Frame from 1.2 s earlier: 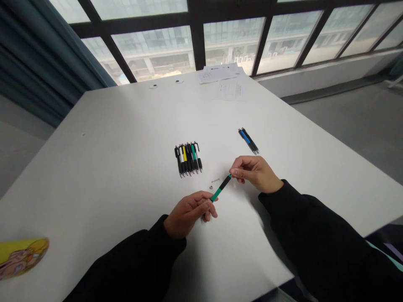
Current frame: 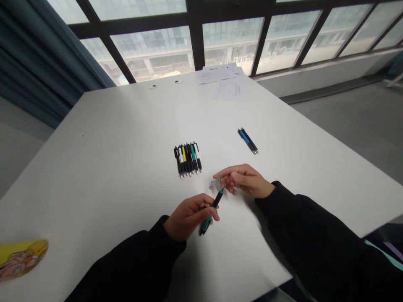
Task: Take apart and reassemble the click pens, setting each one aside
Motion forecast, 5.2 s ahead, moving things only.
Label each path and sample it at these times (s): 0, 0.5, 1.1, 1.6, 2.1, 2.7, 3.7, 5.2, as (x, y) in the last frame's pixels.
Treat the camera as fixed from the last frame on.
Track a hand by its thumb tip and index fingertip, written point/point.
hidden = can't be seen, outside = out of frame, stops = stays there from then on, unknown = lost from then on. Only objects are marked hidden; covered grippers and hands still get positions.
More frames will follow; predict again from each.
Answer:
small silver pen tip cone: (210, 187) (210, 187) (210, 187) (210, 187) (210, 187) hidden (222, 187) (224, 191)
right hand: (228, 179)/(215, 179) (213, 193)/(208, 196) (220, 175)/(217, 178) (224, 176)/(222, 175) (219, 189)/(218, 187) (219, 198)/(208, 189) (223, 192)/(221, 185) (221, 190)/(229, 194)

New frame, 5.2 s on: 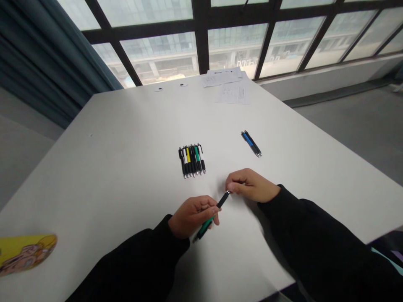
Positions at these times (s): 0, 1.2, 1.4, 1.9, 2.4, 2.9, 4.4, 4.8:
green click pen with black grip: (212, 216) (213, 215) (218, 192) (219, 187) (214, 184) (217, 176) (247, 147) (247, 147)
left hand: (220, 209)/(218, 214) (222, 212)/(218, 210) (209, 199)/(216, 190) (198, 193)/(212, 186) (191, 182)/(206, 182) (199, 183)/(203, 183) (198, 201)/(182, 204) (188, 178)/(179, 183)
right hand: (225, 191)/(233, 195) (225, 195)/(239, 198) (232, 176)/(247, 184) (233, 170)/(247, 182) (232, 176)/(244, 186) (234, 174)/(243, 181) (218, 175)/(224, 172) (202, 174)/(206, 165)

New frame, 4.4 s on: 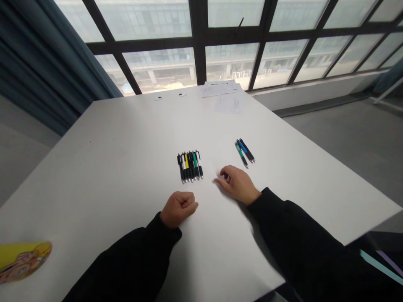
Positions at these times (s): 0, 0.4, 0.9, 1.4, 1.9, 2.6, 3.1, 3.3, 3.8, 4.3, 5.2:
white click pen with black grip: (200, 164) (200, 164) (200, 163) (218, 162) (216, 174) (212, 185) (214, 170) (213, 176) (209, 177) (209, 176) (207, 175)
left hand: (196, 204)/(181, 207) (187, 183)/(179, 188) (189, 187)/(181, 191) (193, 182)/(185, 186) (200, 181)/(201, 182) (196, 185)/(195, 202) (223, 171)/(220, 166) (229, 177)/(226, 174) (225, 173)/(228, 183) (225, 172)/(227, 183) (228, 178)/(226, 174)
right hand: (215, 180)/(221, 177) (200, 179)/(204, 170) (203, 176)/(206, 175) (231, 163)/(230, 167) (232, 165)/(236, 173) (229, 182)/(230, 180) (234, 167)/(235, 171) (233, 167)/(235, 174) (229, 175)/(231, 173) (230, 173)/(230, 173) (228, 178)/(230, 176)

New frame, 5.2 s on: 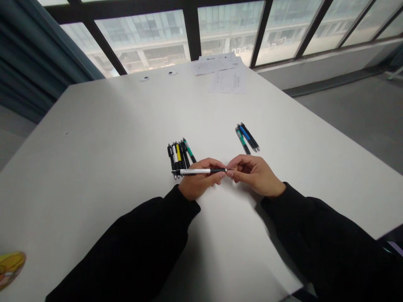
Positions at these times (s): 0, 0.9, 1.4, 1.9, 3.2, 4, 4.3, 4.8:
white click pen with black grip: (199, 171) (193, 165) (195, 166) (186, 162) (182, 161) (191, 165) (201, 173) (213, 186)
thin ink refill: hidden hidden hidden (217, 165) (223, 175) (220, 183) stops
small metal pen spring: hidden hidden (227, 168) (232, 171) hidden (228, 179) stops
left hand: (226, 174)/(224, 168) (218, 167)/(213, 165) (220, 169)/(218, 167) (210, 165)/(206, 162) (204, 159)/(201, 160) (216, 168)/(216, 164) (227, 181)/(227, 172) (208, 190)/(205, 189)
right hand: (227, 175)/(228, 171) (228, 180)/(223, 173) (230, 168)/(233, 171) (233, 175)/(237, 179) (239, 182)/(245, 184) (231, 183)/(235, 175) (226, 181)/(228, 178) (238, 187)/(244, 183)

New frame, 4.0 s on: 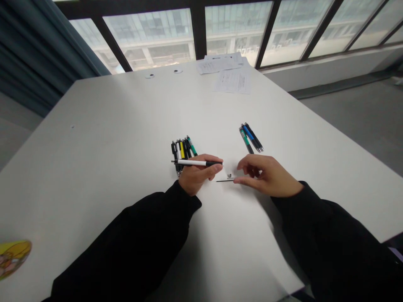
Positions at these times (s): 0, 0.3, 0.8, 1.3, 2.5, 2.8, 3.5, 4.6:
white click pen with black grip: (197, 163) (206, 171) (218, 184) (221, 188) (209, 172) (215, 184) (219, 195) (220, 192)
thin ink refill: (227, 180) (227, 180) (227, 180) (227, 180) (232, 168) (236, 154) (248, 162) hidden
left hand: (222, 166)/(221, 163) (232, 180)/(232, 171) (212, 188)/(210, 187) (218, 192)/(216, 191) (204, 180)/(206, 178) (209, 190)/(214, 181) (216, 205)/(223, 197) (221, 204)/(221, 195)
right hand: (236, 182)/(240, 175) (231, 179)/(234, 177) (243, 186)/(249, 183) (247, 191)/(246, 190) (244, 175)/(248, 175) (254, 159)/(255, 156) (267, 145)/(266, 148) (239, 172)/(240, 174)

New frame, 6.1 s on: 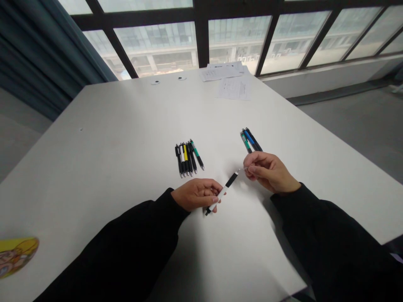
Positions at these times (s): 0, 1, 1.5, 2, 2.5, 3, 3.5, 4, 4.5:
small silver pen tip cone: (230, 178) (230, 178) (230, 178) (230, 178) (236, 174) (242, 170) (239, 179) (240, 177) hidden
right hand: (247, 169)/(247, 166) (246, 170)/(246, 169) (245, 172)/(244, 171) (241, 182)/(233, 170) (233, 179)/(229, 179) (242, 175)/(239, 169) (237, 181)/(240, 183) (238, 182)/(238, 180) (238, 177)/(241, 181)

